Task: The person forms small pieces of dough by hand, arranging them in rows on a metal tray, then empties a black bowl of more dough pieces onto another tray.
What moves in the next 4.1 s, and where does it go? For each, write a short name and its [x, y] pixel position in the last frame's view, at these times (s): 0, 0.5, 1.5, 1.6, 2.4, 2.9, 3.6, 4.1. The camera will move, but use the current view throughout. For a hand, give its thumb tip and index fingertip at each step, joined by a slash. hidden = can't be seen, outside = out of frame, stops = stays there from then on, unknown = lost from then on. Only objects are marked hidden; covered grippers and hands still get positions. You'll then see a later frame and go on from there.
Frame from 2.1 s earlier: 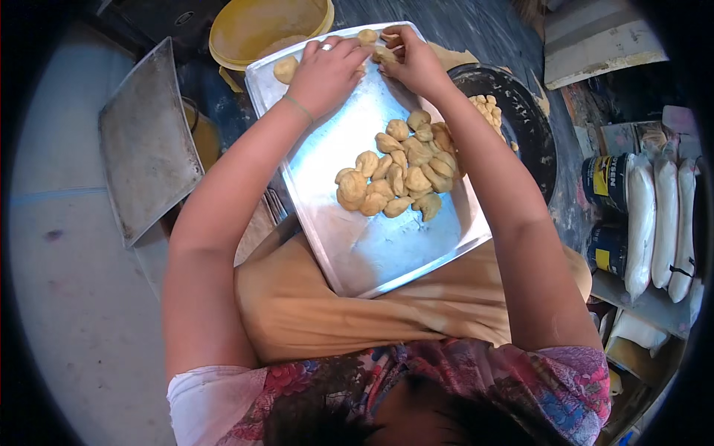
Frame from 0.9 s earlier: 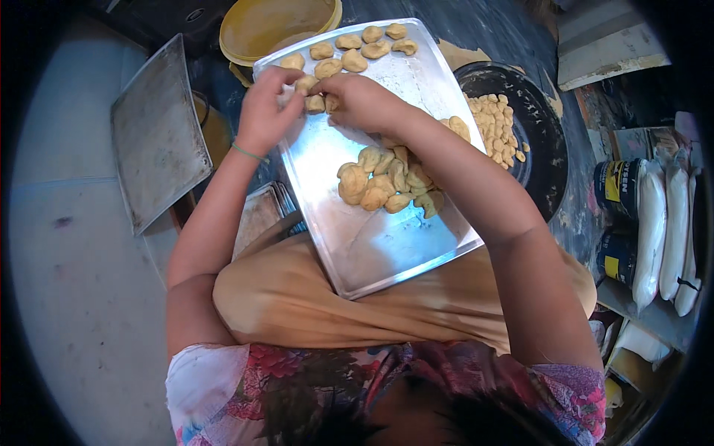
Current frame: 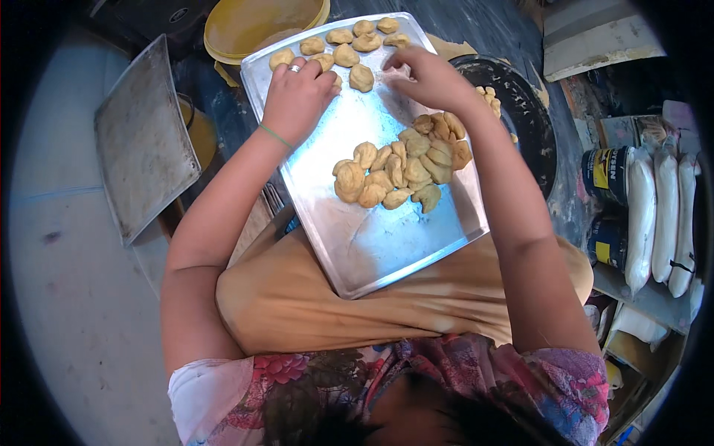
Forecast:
round dough piece: [360, 78] [377, 68] [360, 76] stops
oval dough piece: hidden hidden hidden hidden [343, 119] [369, 101] [371, 98] [372, 96]
left hand: [327, 92]/[331, 73] [368, 83]/[374, 70] [342, 196]/[354, 162] [336, 196]/[346, 167] [337, 131]/[340, 112] [355, 108]/[355, 98] [378, 129]/[389, 119] [397, 154]/[399, 137]
right hand: [392, 80]/[391, 64] [392, 64]/[396, 47] [391, 112]/[387, 83] [380, 132]/[372, 104] [371, 143]/[365, 126] [393, 110]/[392, 99] [405, 99]/[401, 83] [404, 84]/[404, 74]

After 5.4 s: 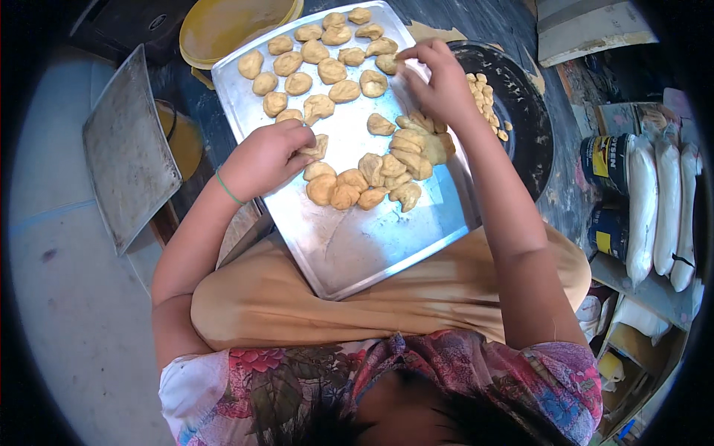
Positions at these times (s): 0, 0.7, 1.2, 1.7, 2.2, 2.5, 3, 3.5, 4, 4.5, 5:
plump dough piece: [319, 173] [327, 186] [376, 97] [386, 106] stops
left hand: [311, 160]/[306, 143] [299, 146]/[299, 138] [352, 150]/[350, 131] [357, 124]/[365, 114] [361, 130]/[372, 117] [324, 139]/[323, 92] [309, 178]/[309, 151] [306, 161]/[302, 146] [317, 161]/[307, 145] [322, 160]/[310, 151] [317, 149]/[306, 133]
right hand: [403, 70]/[404, 58] [338, 191]/[333, 171] [384, 91]/[378, 78] [420, 124]/[421, 113] [416, 101]/[410, 75] [426, 105]/[417, 78] [410, 81]/[409, 59] [396, 69]/[393, 49] [393, 78]/[386, 63] [342, 149]/[348, 133] [373, 172]/[368, 156]

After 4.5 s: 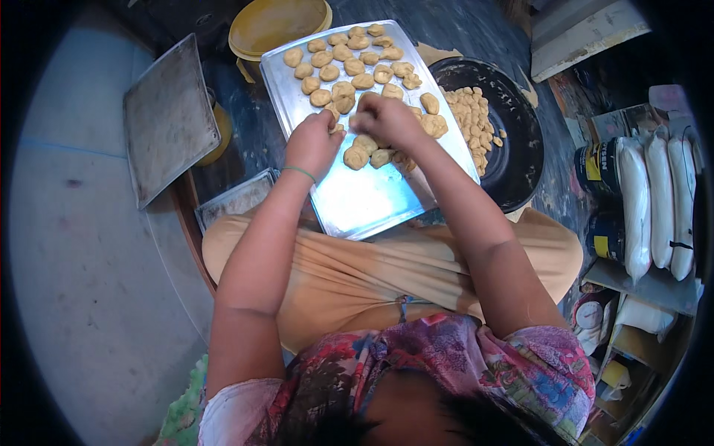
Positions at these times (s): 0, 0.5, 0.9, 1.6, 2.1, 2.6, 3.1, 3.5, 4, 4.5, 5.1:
left hand: [338, 133]/[329, 126] [335, 125]/[327, 113] [358, 130]/[360, 124] [380, 134]/[387, 118] [388, 100]/[381, 87] [377, 129]/[385, 118] [380, 138]/[384, 128] [345, 143]/[345, 137] [329, 168]/[337, 158] [356, 156]/[364, 151] [376, 148]/[388, 140]
right hand: [355, 124]/[361, 114] [378, 145]/[375, 133] [395, 102]/[396, 98] [415, 123]/[415, 113] [414, 103]/[411, 80] [425, 111]/[419, 93] [421, 110]/[422, 97] [406, 119]/[401, 103] [378, 160]/[373, 141] [401, 143]/[399, 133] [409, 115]/[408, 99]

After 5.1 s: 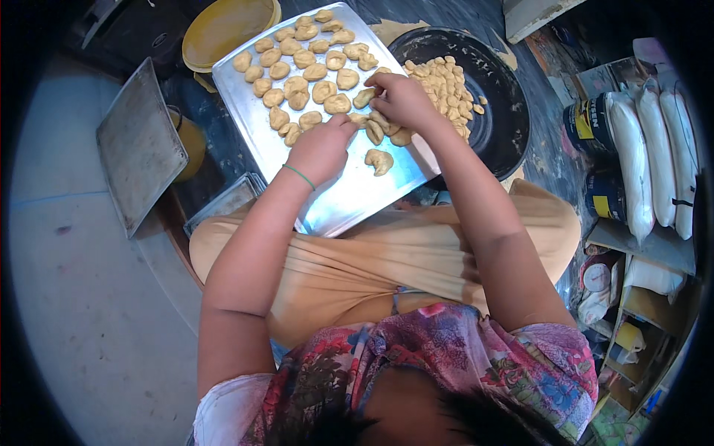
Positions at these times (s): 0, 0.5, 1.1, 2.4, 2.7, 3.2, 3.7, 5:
crescent-shaped dough piece: [379, 162] [379, 162] [379, 162] [376, 161] [369, 147] hidden hidden [365, 147]
left hand: [340, 139]/[352, 128] [345, 144]/[354, 135] [353, 144]/[367, 135] [326, 176]/[319, 168] [347, 170]/[346, 156] [379, 162]/[386, 140] [406, 153]/[404, 128] [331, 176]/[322, 162]
right hand: [372, 98]/[369, 81] [382, 109]/[383, 96] [402, 109]/[398, 98] [383, 173]/[368, 148] [380, 142]/[380, 126] [410, 136]/[410, 117] [430, 142]/[425, 128] [399, 140]/[388, 121]

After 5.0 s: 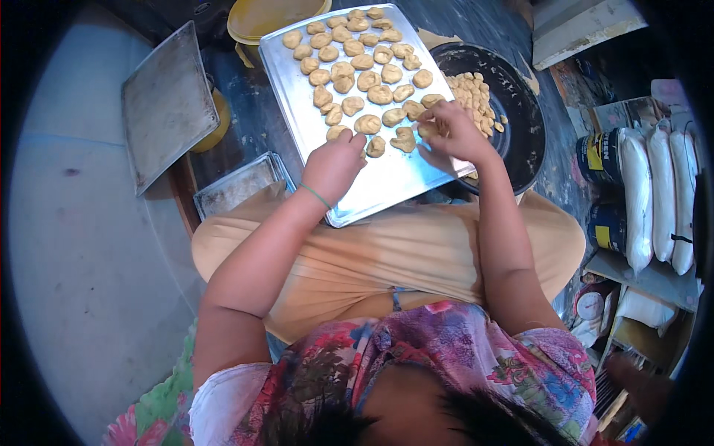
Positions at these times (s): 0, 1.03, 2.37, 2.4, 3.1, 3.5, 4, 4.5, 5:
handful of dough pieces: hidden hidden [384, 217] [378, 216] [368, 204] [369, 204] [381, 197] [396, 204] [393, 208]
left hand: [365, 161]/[359, 147] [353, 186]/[358, 181] [371, 186]/[395, 180] [362, 185]/[387, 182] [354, 182]/[362, 179] [362, 183]/[367, 176] [383, 186]/[380, 170] [402, 183]/[399, 179] [384, 167]/[397, 170]
right hand: [433, 139]/[425, 120] [471, 100]/[474, 97] [399, 222]/[395, 201] [393, 220]/[391, 200] [398, 164]/[397, 152] [403, 180]/[399, 172] [404, 183]/[398, 161] [417, 199]/[406, 176] [416, 193]/[412, 171]

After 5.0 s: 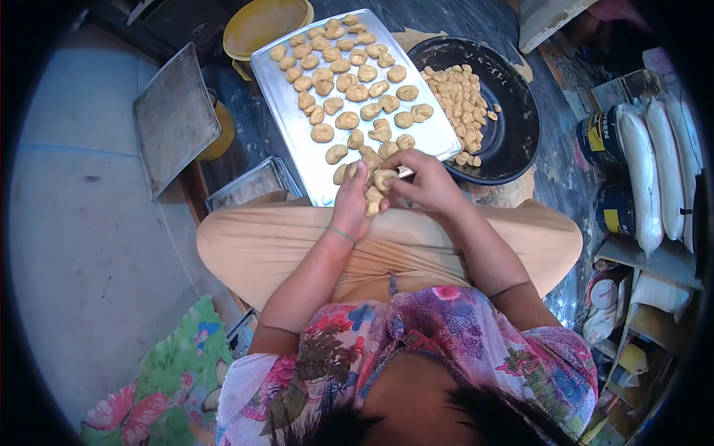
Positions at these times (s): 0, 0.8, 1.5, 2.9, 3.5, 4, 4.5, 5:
handful of dough pieces: [374, 194] [264, 120] [277, 104] [286, 100] [290, 89] [250, 91] [260, 87] [257, 91]
left hand: [360, 157]/[376, 159] [270, 102]/[269, 94] [289, 86]/[287, 79] [300, 85]/[298, 78] [299, 79]/[297, 75] [261, 77]/[264, 80] [274, 73]/[274, 76] [271, 78]/[271, 80]
right hand: [393, 179]/[388, 159] [430, 116]/[435, 100] [420, 112]/[417, 102] [405, 80]/[402, 64] [370, 29]/[369, 17] [354, 27]/[352, 15] [317, 31]/[314, 25] [310, 44]/[305, 37]

